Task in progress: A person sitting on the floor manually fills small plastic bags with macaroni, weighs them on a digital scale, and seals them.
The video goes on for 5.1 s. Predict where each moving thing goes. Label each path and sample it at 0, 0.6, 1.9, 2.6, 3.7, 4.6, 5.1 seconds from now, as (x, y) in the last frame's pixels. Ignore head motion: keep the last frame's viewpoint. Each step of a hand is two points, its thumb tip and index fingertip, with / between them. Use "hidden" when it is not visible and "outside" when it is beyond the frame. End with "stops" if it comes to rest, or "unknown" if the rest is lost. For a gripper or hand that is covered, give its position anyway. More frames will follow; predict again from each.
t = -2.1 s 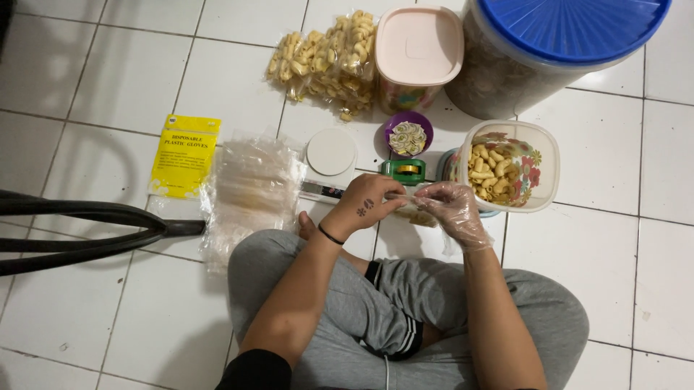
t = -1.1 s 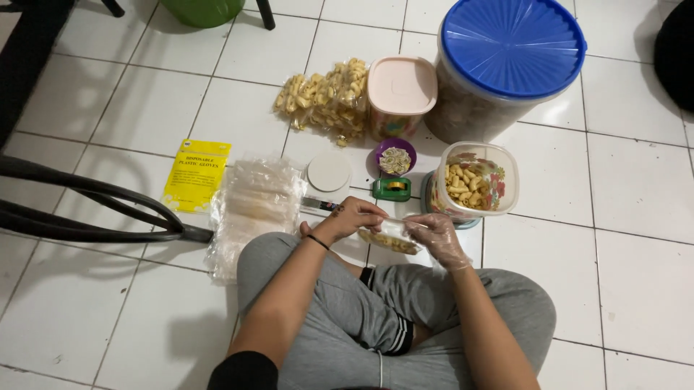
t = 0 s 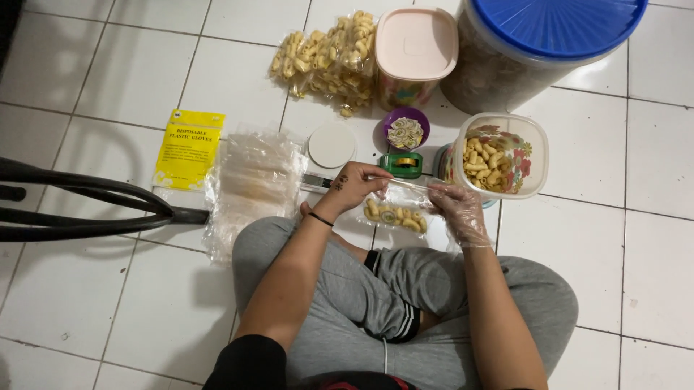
clear plastic bag filled with macaroni: (397, 209) (393, 202) (398, 211) (359, 206) (309, 49) (305, 44) (305, 44)
left hand: (384, 185)/(391, 177) (382, 188)/(387, 178) (390, 201)/(392, 200) (351, 190)/(355, 190) (318, 88)/(319, 64) (263, 187)/(258, 174) (263, 199)/(253, 186)
right hand: (430, 194)/(433, 186) (419, 197)/(425, 184) (411, 208)/(410, 198) (390, 204)/(391, 207) (376, 211)/(381, 215) (294, 195)/(295, 166) (287, 187)/(290, 180)

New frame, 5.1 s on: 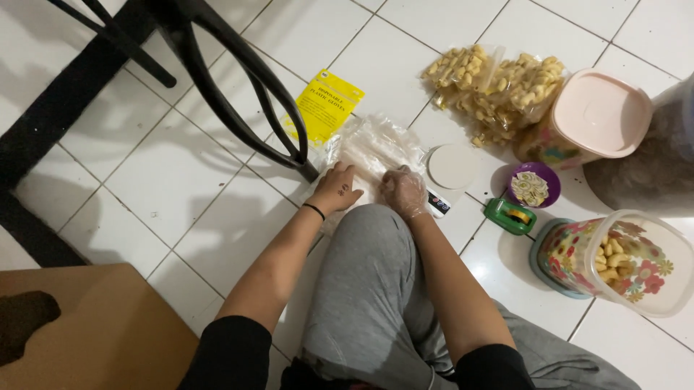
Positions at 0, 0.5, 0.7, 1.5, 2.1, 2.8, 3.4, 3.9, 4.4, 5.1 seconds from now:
clear plastic zip bag: (372, 163) (373, 165) (393, 173) (528, 227) (505, 258) (515, 255) (515, 259) (516, 257) (522, 250) (499, 226)
left hand: (360, 190)/(353, 172) (356, 169)/(352, 158) (369, 173)/(372, 170) (498, 189)/(501, 198) (505, 209)/(491, 189) (525, 249)/(510, 247) (512, 234)/(503, 243) (508, 241)/(497, 248) (529, 261)/(514, 267) (513, 206)/(501, 203)
right hand: (380, 187)/(385, 182) (386, 184)/(400, 187) (427, 180)/(442, 186) (569, 252)/(557, 249) (523, 253)/(528, 262) (512, 258)/(516, 273) (520, 258)/(517, 275) (514, 269)/(516, 264) (506, 260)/(515, 245) (532, 263)/(514, 247)

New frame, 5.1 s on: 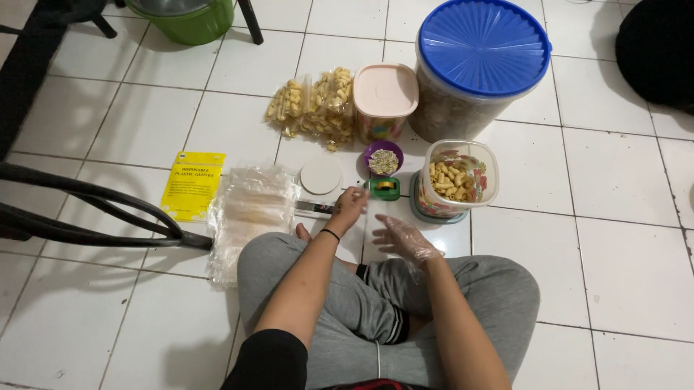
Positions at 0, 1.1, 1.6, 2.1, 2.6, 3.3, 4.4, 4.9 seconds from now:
clear plastic zip bag: (370, 208) (373, 216) (376, 216) (376, 223) (375, 210) (373, 210) (376, 212) (381, 211)
handful of macaroni: hidden hidden hidden hidden hidden hidden (432, 205) (438, 173)
left hand: (369, 189)/(365, 192) (375, 195)/(368, 207) (370, 198)/(371, 207) (366, 206)/(370, 209) (351, 198)/(356, 201) (351, 199)/(357, 206) stops
right hand: (385, 219)/(378, 217) (372, 220)/(389, 195) (370, 207)/(373, 200) (363, 225)/(366, 211) (424, 193)/(434, 173) (416, 207)/(434, 179) (421, 213)/(428, 201) (423, 188)/(419, 179)

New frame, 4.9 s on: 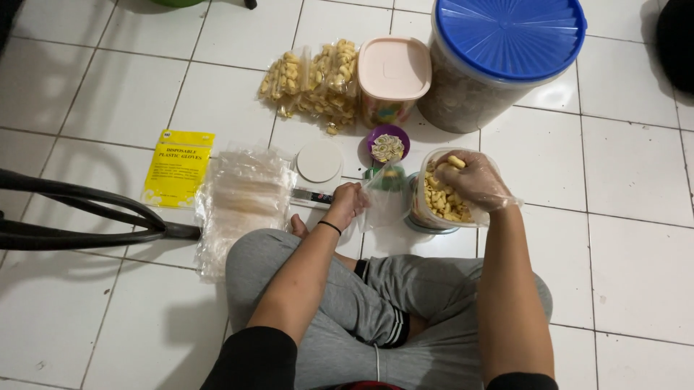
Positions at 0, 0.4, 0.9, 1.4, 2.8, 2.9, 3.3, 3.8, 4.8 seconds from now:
clear plastic zip bag: (385, 196) (385, 198) (385, 197) (382, 198) (268, 137) (277, 138) (312, 132) (313, 133) (306, 130)
handful of macaroni: (454, 164) (409, 167) (373, 192) (372, 198) (279, 152) (286, 151) (308, 144) (310, 147) (308, 151)
single macaroni piece: hidden (366, 225) (366, 225) (366, 225) (366, 202) hidden hidden hidden hidden
left hand: (358, 184)/(361, 190) (361, 188)/(367, 192) (362, 189)/(370, 191) (363, 190)/(371, 191) (262, 151)/(270, 148) (268, 143)/(275, 142) (297, 147)/(298, 141) (290, 142)/(296, 143) (287, 139)/(297, 143)
right hand: (437, 180)/(432, 169) (396, 184)/(394, 170) (384, 181)/(392, 158) (373, 155)/(379, 150) (372, 203)/(372, 200) (368, 207)/(376, 203) (340, 202)/(350, 202) (315, 199)/(318, 201) (308, 121)/(293, 91)

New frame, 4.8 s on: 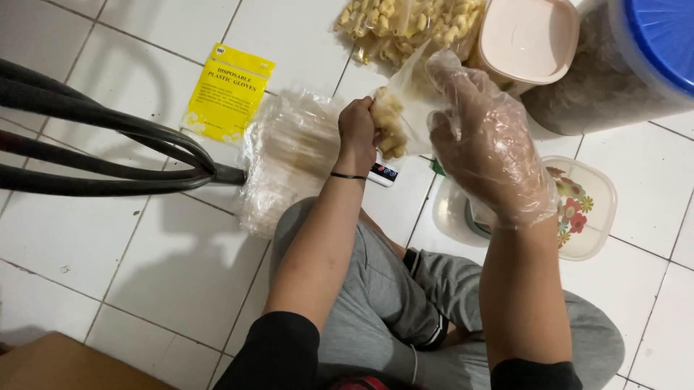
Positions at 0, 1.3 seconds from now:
clear plastic zip bag: (408, 106) (405, 130)
handful of macaroni: (388, 121) (389, 141)
right hand: (439, 115)/(435, 65) (438, 185)/(443, 170)

